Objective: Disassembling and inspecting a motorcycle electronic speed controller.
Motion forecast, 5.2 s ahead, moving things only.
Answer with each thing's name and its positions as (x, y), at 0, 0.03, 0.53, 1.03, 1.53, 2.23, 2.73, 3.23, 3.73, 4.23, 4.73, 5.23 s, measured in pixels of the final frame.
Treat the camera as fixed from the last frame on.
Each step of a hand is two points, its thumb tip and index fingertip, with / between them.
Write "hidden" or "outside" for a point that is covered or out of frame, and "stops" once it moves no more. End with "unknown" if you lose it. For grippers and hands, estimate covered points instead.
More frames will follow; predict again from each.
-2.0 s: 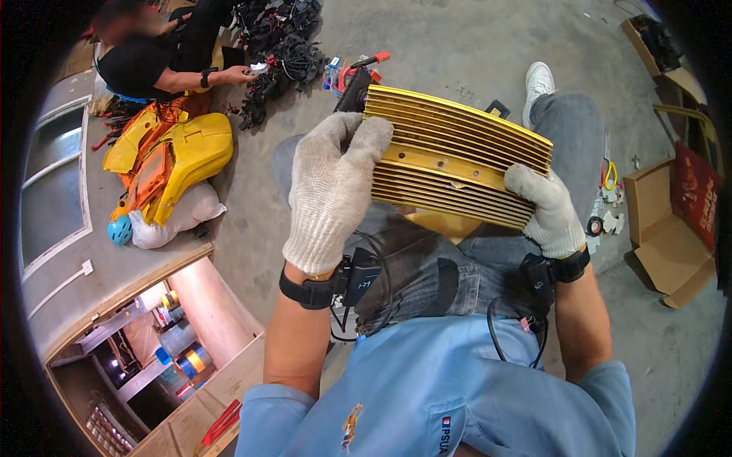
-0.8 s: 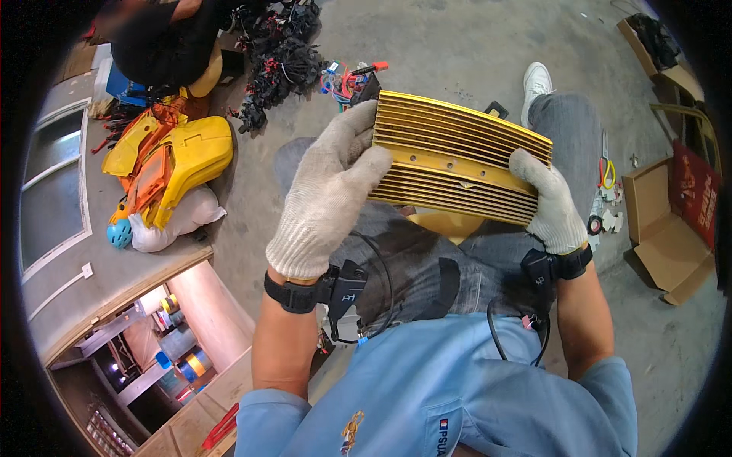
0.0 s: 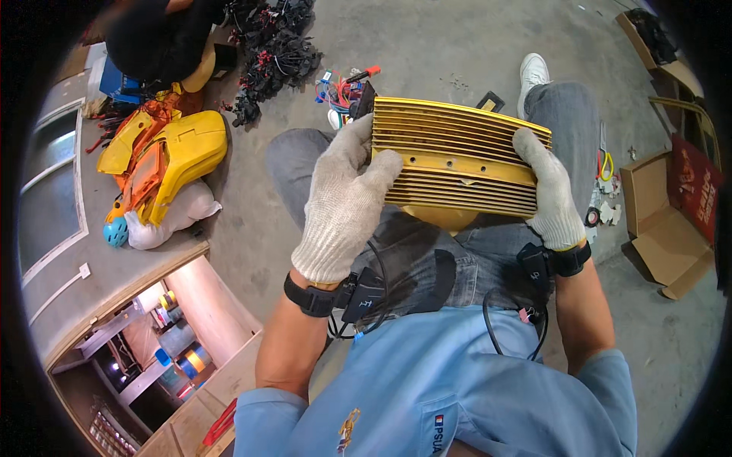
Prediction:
gold finned speed controller with wires: (460, 160) (460, 160) (457, 163) (454, 166) (448, 188) (451, 188) (451, 194) (460, 201) (488, 195) (500, 181) (503, 178) (507, 177)
left hand: (391, 155)/(385, 123) (391, 156)/(385, 124) (391, 158)/(384, 131) (382, 157)/(382, 131) (376, 172)/(376, 147) (371, 175)/(375, 151) (371, 173)/(378, 147) (386, 180)/(395, 156) (412, 177)/(425, 155) (423, 163)/(434, 145) (427, 159)/(434, 141) (430, 155)/(438, 139)
right hand: (522, 129)/(494, 131) (522, 130)/(495, 131) (520, 133)/(499, 136) (525, 135)/(490, 141) (507, 181)/(498, 172) (512, 203)/(515, 174) (516, 221)/(515, 204) (526, 221)/(523, 209) (546, 219)/(551, 192) (576, 222)/(558, 195) (578, 225)/(560, 190) (579, 223)/(563, 190)

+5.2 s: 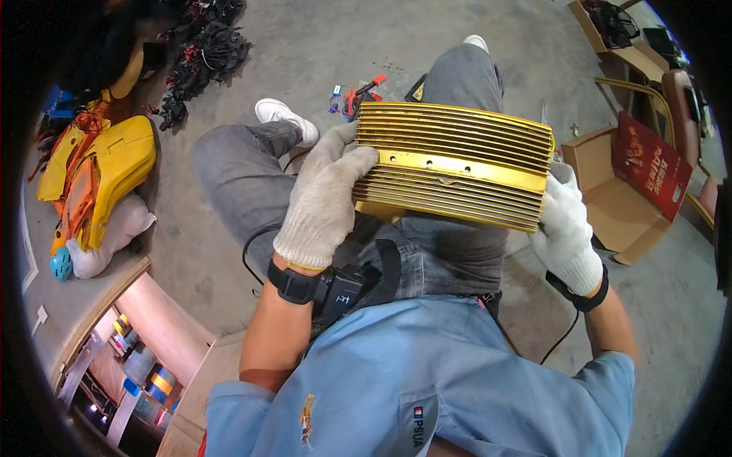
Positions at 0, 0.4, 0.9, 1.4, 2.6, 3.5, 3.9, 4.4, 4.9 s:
gold finned speed controller with wires: (453, 165) (444, 166) (432, 151) (367, 128) (348, 109) (345, 136) (345, 143) (341, 154) (334, 161)
left hand: (369, 147)/(375, 128) (368, 158)/(370, 137) (337, 135)/(332, 102) (236, 113)/(234, 74) (253, 190)/(229, 100) (293, 185)/(287, 140) (296, 185)/(286, 138) (267, 177)/(278, 142) (251, 185)/(268, 147)
right hand: (530, 207)/(513, 175) (533, 196)/(520, 166) (503, 188)/(489, 158) (458, 171)/(430, 128) (472, 160)/(428, 121) (439, 177)/(408, 122) (437, 175)/(410, 131) (437, 163)/(404, 135) (529, 131)/(416, 127)

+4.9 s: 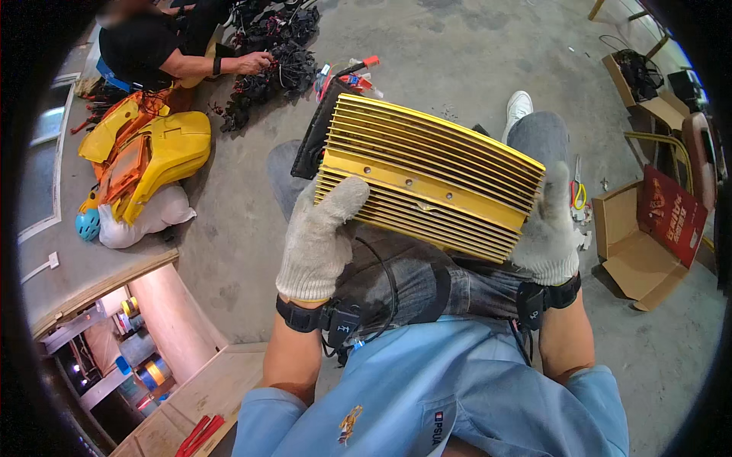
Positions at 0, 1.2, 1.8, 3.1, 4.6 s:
gold finned speed controller with wires: (423, 177) (441, 186) (450, 196) (430, 177) (466, 180)
left hand: (354, 181)/(365, 157) (350, 184)/(372, 159) (363, 189)/(389, 168) (323, 182)/(366, 163) (346, 172)/(385, 154)
right hand: (566, 171)/(485, 162) (523, 247)/(502, 208) (518, 262)/(496, 221) (527, 273)/(527, 230) (592, 238)/(560, 187)

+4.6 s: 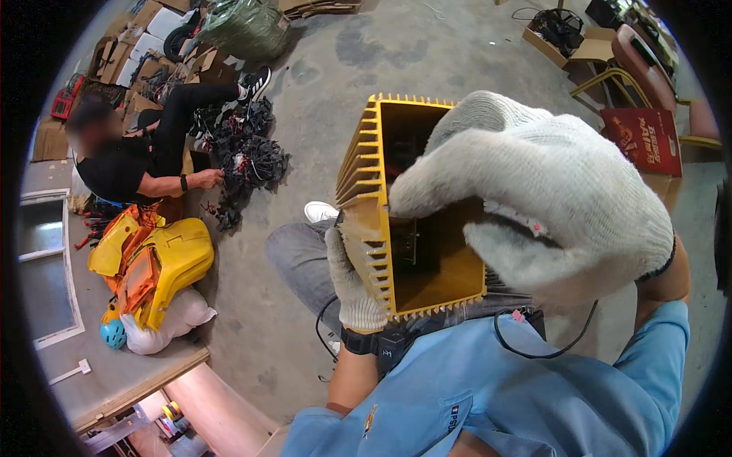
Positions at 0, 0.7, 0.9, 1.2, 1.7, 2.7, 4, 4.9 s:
gold finned speed controller with wires: (406, 211) (403, 186) (405, 191) (381, 175) (332, 198) (329, 199) (344, 223) (383, 218)
left hand: (326, 238)/(353, 214) (345, 237)/(384, 213) (343, 238)/(377, 212) (307, 254)/(331, 209) (272, 252)/(247, 232) (292, 374)/(299, 355) (259, 276)/(264, 239) (279, 259)/(284, 228)
right hand: (491, 210)/(426, 191) (483, 177)/(425, 149) (494, 192)/(430, 161) (497, 198)/(443, 169) (426, 289)/(389, 205) (462, 261)/(404, 158) (450, 291)/(420, 214) (467, 312)/(450, 242)

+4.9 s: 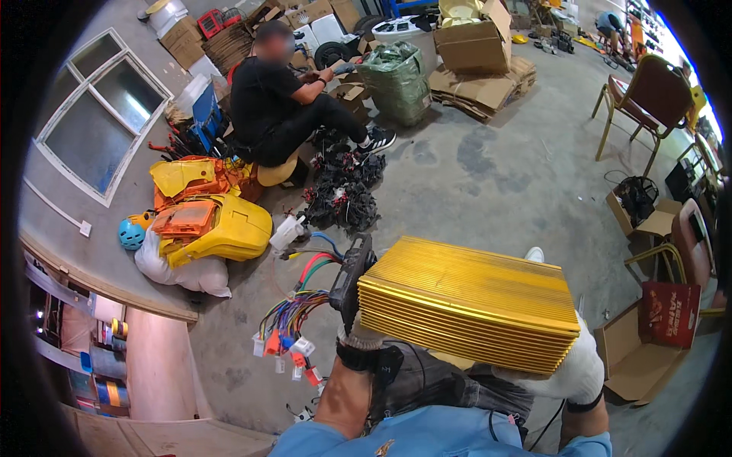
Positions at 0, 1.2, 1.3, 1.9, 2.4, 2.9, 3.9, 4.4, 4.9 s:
gold finned speed controller with wires: (463, 302) (471, 306) (472, 309) (471, 313) (442, 319) (413, 308) (453, 312) stops
left hand: (356, 291)/(373, 272) (368, 303)/(387, 283) (371, 307)/(389, 290) (368, 301)/(387, 286) (368, 315)/(387, 312) (384, 322)/(403, 324) (372, 290)/(400, 282) (387, 304)/(408, 283) (392, 308)/(411, 289)
right hand: (496, 381)/(508, 330) (499, 375)/(512, 331) (497, 376)/(508, 338) (498, 382)/(513, 330) (522, 373)/(518, 327) (514, 340)/(508, 311) (540, 362)/(537, 336) (529, 357)/(530, 338) (520, 357)/(520, 342)

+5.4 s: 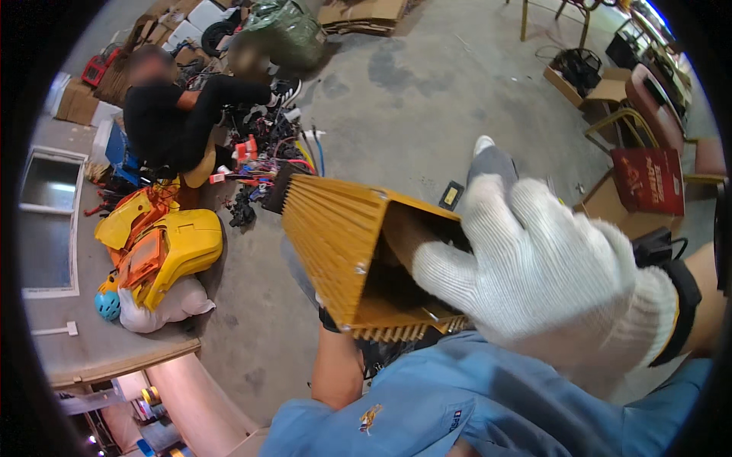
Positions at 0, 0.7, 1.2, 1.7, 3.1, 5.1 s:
gold finned speed controller with wires: (357, 251) (376, 242) (384, 237) (382, 187) (387, 171) (384, 236)
left hand: (336, 252)/(353, 233) (337, 240)/(359, 214) (344, 241)/(364, 214) (327, 234)/(338, 196) (348, 194)/(341, 175) (317, 232)/(328, 229)
right hand: (468, 275)/(458, 252) (471, 294)/(457, 267) (489, 289)/(464, 246) (523, 226)/(508, 186) (466, 185)/(446, 158) (435, 222)/(415, 217)

